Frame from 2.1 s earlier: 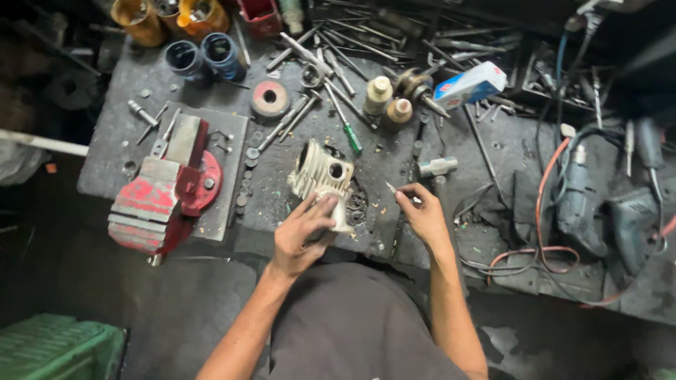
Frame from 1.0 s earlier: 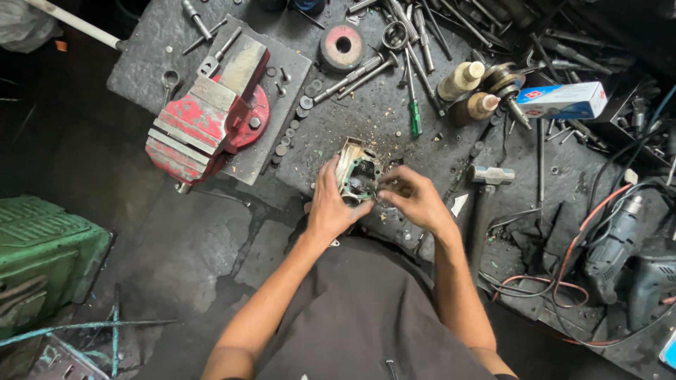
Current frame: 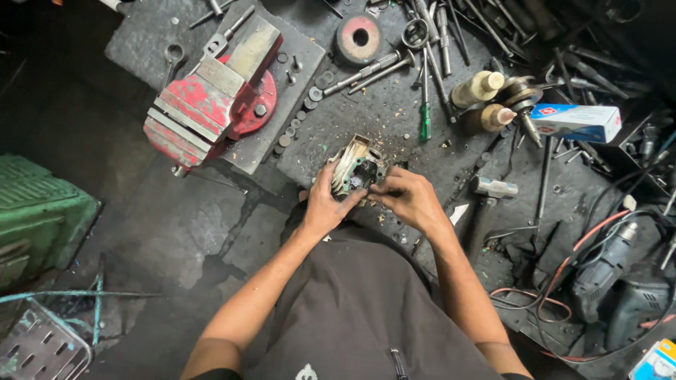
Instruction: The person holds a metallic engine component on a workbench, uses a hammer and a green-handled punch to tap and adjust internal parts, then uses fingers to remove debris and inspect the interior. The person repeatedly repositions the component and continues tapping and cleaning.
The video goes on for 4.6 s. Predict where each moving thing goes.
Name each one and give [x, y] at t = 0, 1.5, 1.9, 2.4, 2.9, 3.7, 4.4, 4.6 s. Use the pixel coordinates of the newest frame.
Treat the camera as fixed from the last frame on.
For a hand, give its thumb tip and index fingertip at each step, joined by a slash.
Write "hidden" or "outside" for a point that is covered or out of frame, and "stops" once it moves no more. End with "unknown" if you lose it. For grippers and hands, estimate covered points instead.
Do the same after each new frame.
left hand: [362, 192]/[339, 161] [363, 187]/[341, 160] [363, 175]/[339, 165] [365, 194]/[340, 157] [365, 188]/[342, 159] [364, 190]/[343, 158] [363, 183]/[343, 161] [363, 189]/[343, 158]
right hand: [372, 198]/[379, 190] [368, 193]/[377, 186] [366, 182]/[376, 184] [372, 199]/[379, 190] [370, 190]/[378, 183] [373, 196]/[378, 187] [363, 189]/[374, 187] [364, 195]/[373, 187]

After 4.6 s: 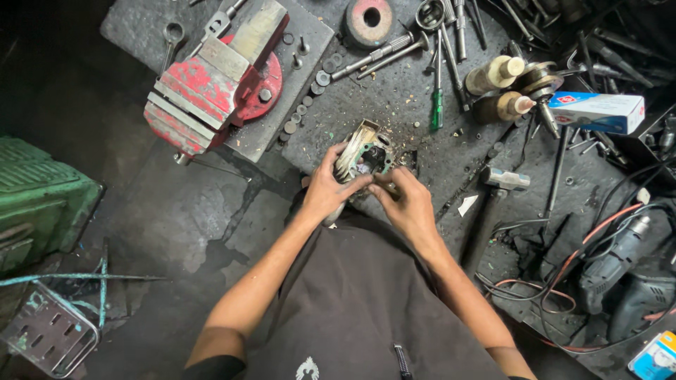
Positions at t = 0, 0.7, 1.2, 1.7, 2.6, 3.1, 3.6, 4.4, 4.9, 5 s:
left hand: [370, 179]/[350, 146] [371, 175]/[352, 123] [371, 173]/[358, 125] [372, 163]/[357, 126] [368, 176]/[357, 122] [372, 167]/[356, 124] [370, 170]/[356, 123] [378, 159]/[358, 120] [368, 170]/[351, 123] [368, 173]/[351, 124]
right hand: [371, 186]/[381, 178] [373, 182]/[384, 174] [371, 178]/[382, 176] [373, 170]/[382, 170] [368, 182]/[381, 179] [370, 175]/[383, 172] [371, 178]/[385, 176] [376, 168]/[388, 165] [370, 177]/[380, 174] [369, 179]/[381, 175]

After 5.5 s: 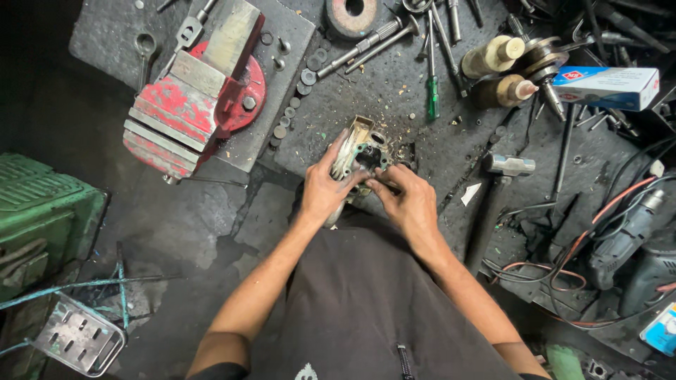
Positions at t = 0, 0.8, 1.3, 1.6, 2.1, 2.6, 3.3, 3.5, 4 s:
small metal scraper blade: [379, 178] [383, 176] [383, 176] [380, 173] [379, 173] [378, 173] [382, 175] [408, 134] [451, 78]
left hand: [368, 170]/[344, 128] [370, 172]/[346, 125] [371, 168]/[345, 127] [370, 167]/[344, 126] [365, 168]/[341, 125] [365, 166]/[342, 124] [363, 166]/[345, 125] [339, 148]/[330, 125] [390, 60]/[387, 38]
right hand: [369, 180]/[380, 175] [373, 180]/[383, 173] [370, 178]/[380, 171] [370, 177]/[380, 169] [368, 176]/[380, 170] [367, 175]/[377, 168] [370, 182]/[376, 171] [411, 145]/[417, 134] [415, 137]/[426, 111]

